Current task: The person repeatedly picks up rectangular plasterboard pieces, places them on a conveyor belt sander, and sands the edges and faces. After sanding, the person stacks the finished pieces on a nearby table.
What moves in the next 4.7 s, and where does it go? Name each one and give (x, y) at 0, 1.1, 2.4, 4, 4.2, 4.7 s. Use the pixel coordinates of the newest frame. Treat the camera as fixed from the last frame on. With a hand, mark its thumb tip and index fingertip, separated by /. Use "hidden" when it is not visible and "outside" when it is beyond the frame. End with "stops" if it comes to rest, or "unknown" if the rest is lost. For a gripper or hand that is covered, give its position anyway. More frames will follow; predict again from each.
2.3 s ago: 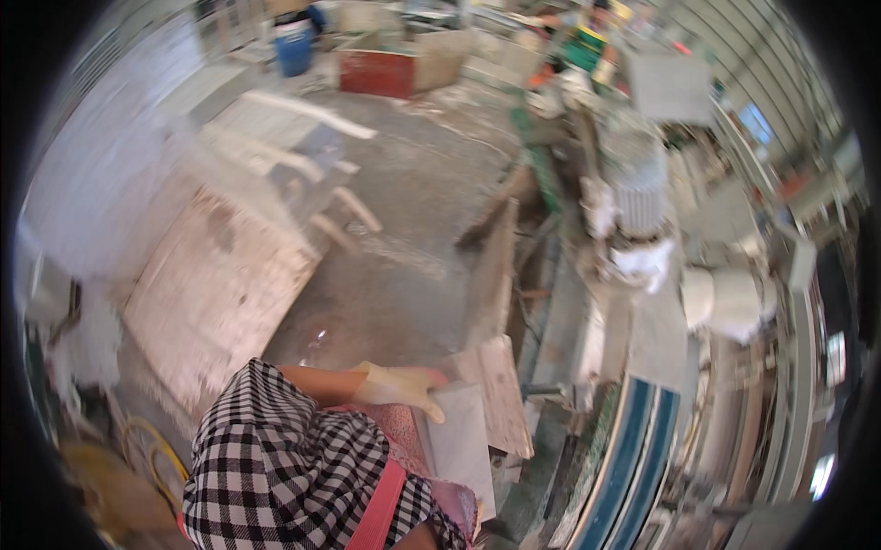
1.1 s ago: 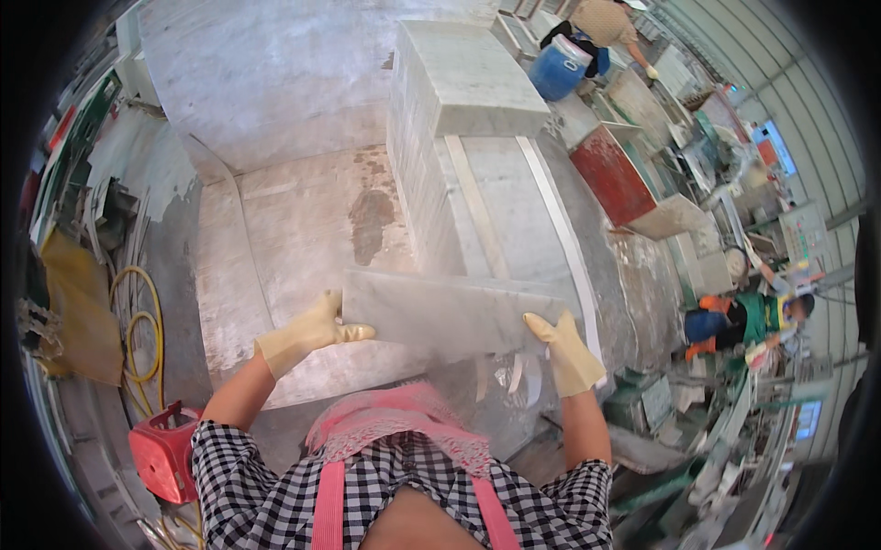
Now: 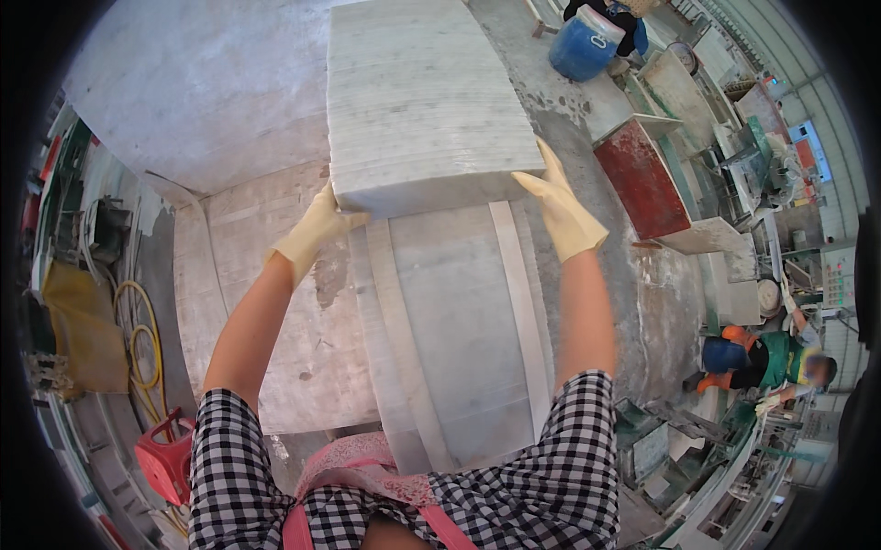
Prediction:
grey-white rectangular tiles: (438, 190) (459, 181) (459, 181) hidden hidden hidden
left hand: (370, 213)/(360, 183) (269, 354)/(267, 317) (392, 447)/(390, 441) outside outside outside
right hand: (511, 181)/(530, 144) (605, 331)/(608, 318) outside outside outside outside

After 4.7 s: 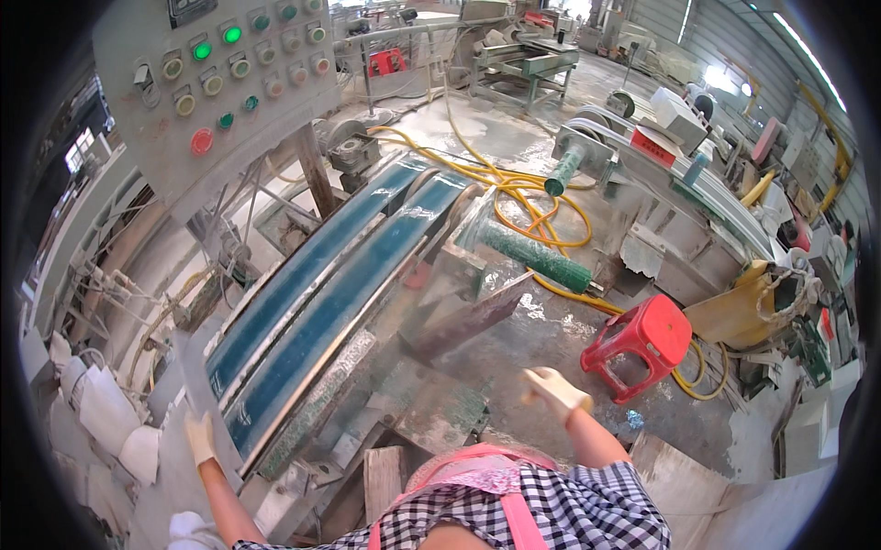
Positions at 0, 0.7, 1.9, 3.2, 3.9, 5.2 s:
grey-white rectangular tiles: (197, 399) (492, 340) (501, 352) (523, 350) (479, 349) (517, 343)
left hand: (204, 413)/(193, 406) (470, 365)/(470, 338) (418, 337)/(441, 334) (467, 332)/(468, 316) (424, 390)/(437, 391) (508, 291)/(505, 309)
right hand: (526, 375)/(523, 383) (499, 336)/(482, 329) (534, 343)/(515, 334) (549, 347)/(534, 336) (485, 369)/(478, 358) (495, 379)/(479, 366)

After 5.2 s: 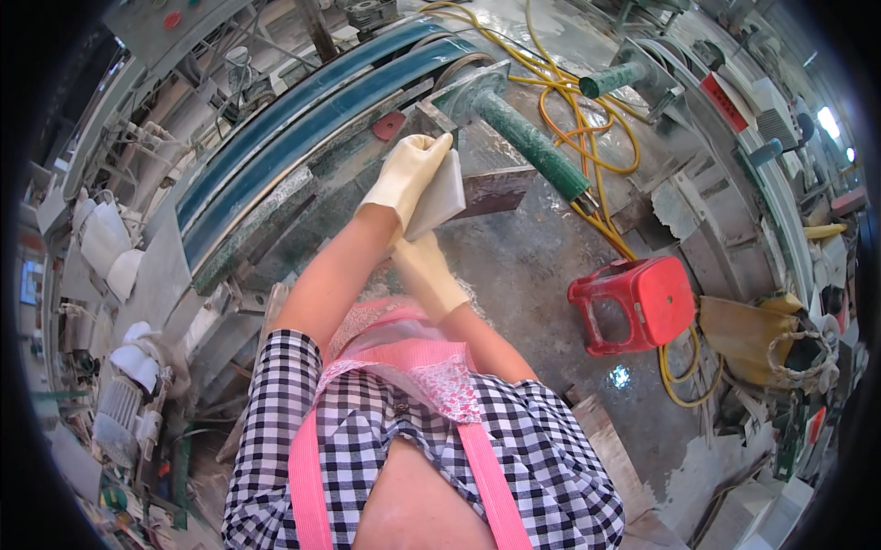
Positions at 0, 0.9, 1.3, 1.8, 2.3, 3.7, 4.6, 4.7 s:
grey-white rectangular tiles: (438, 197) (449, 208) (449, 213) (356, 205) (225, 190) (196, 209) stops
left hand: (447, 138)/(445, 159) (366, 156)/(405, 157) (381, 172)/(401, 165) (327, 260)/(325, 259) (198, 255)/(202, 255) (181, 204)/(190, 205) (171, 224)/(172, 222) (185, 217)/(185, 217)
right hand: (382, 220)/(390, 209) (494, 231)/(482, 218) (489, 231)/(475, 220) (368, 192)/(357, 191) (230, 193)/(233, 182) (197, 215)/(199, 193) (184, 213)/(196, 195) (180, 214)/(194, 196)

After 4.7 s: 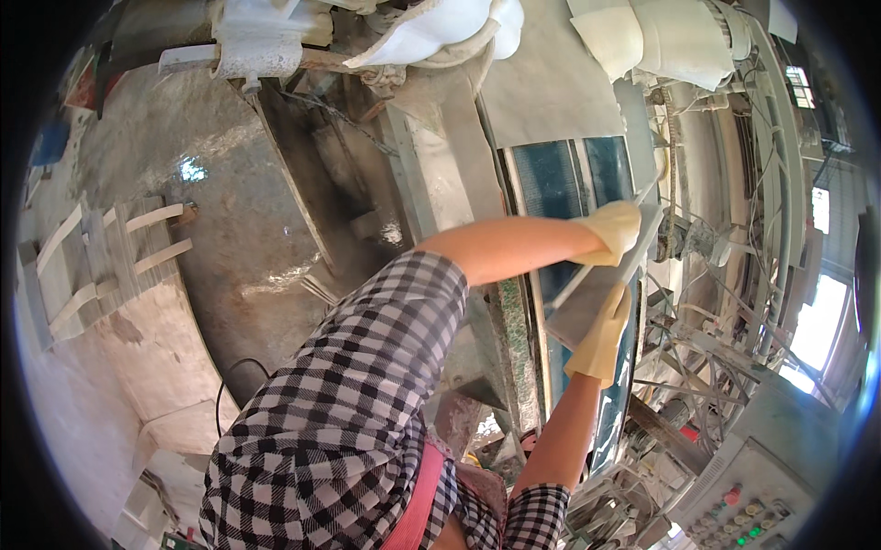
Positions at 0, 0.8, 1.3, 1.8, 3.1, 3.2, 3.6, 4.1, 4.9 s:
grey-white rectangular tiles: (603, 278) (606, 265) (606, 266) (604, 265) (575, 303) (566, 288) (577, 298) (569, 296) (500, 343)
left hand: (612, 245)/(614, 241) (558, 147)/(579, 107) (580, 245)/(582, 240) (592, 220)/(592, 219) (542, 248)/(559, 226) (542, 248)/(559, 227) (546, 249)/(558, 215) (540, 239)/(558, 193) (462, 260)/(460, 239)
right hand: (620, 281)/(624, 279) (608, 288)/(620, 286) (612, 284)/(622, 284) (580, 285)/(617, 283) (584, 356)/(614, 375) (588, 330)/(630, 345) (583, 317)/(620, 324) (568, 362)/(599, 355) (539, 405)/(531, 385)

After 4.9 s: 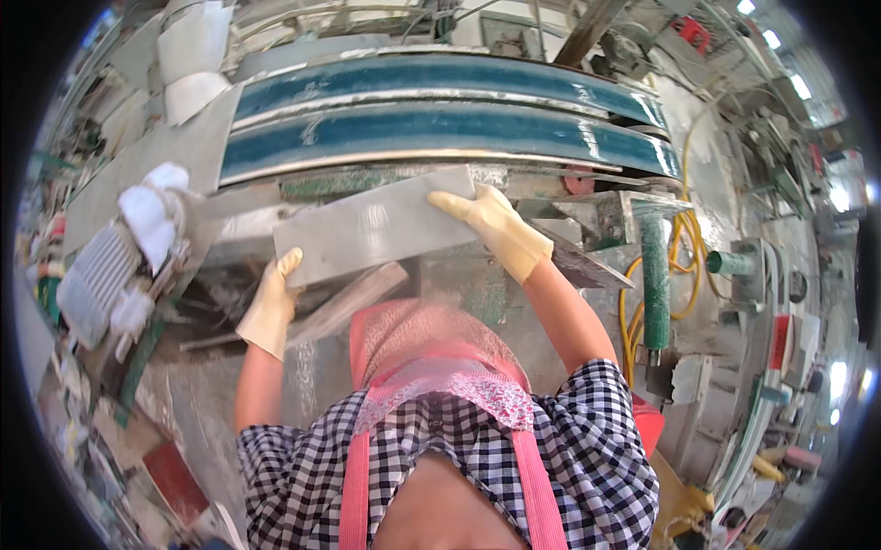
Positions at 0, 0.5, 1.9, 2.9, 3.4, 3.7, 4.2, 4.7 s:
grey-white rectangular tiles: (377, 227) (324, 388) outside outside outside outside outside outside
left hand: (295, 249)/(298, 243) (316, 429)/(316, 416) outside outside outside outside outside outside
right hand: (433, 199)/(443, 199) (337, 426)/(322, 349) (191, 535)/(174, 522) (154, 538)/(156, 522) (151, 537)/(153, 521) (154, 537)/(155, 521) (158, 543)/(155, 525) (164, 532)/(153, 511)

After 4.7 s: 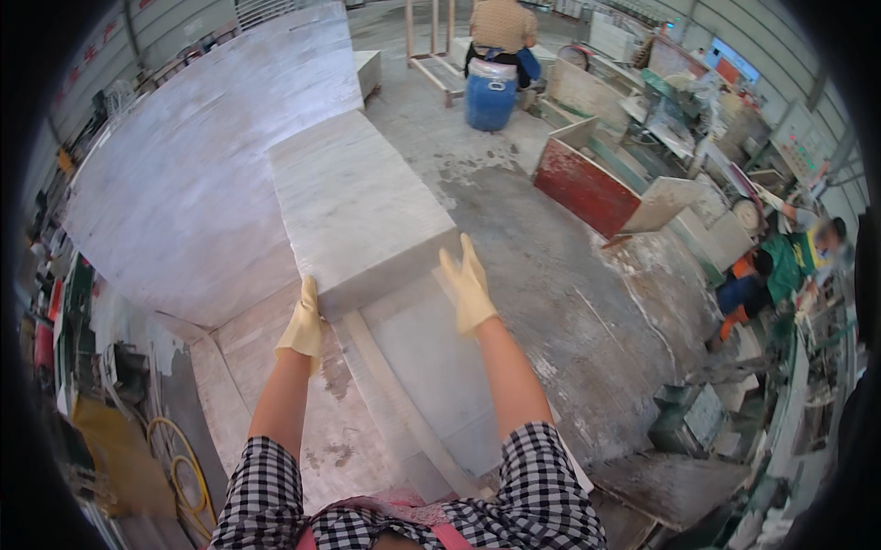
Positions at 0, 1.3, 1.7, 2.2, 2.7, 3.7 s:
left hand: (308, 274)/(323, 275) (750, 540)/(747, 517) (763, 491)/(750, 475) (758, 517)/(753, 483) (768, 448)/(749, 420) outside
right hand: (444, 251)/(465, 238) outside outside outside outside outside

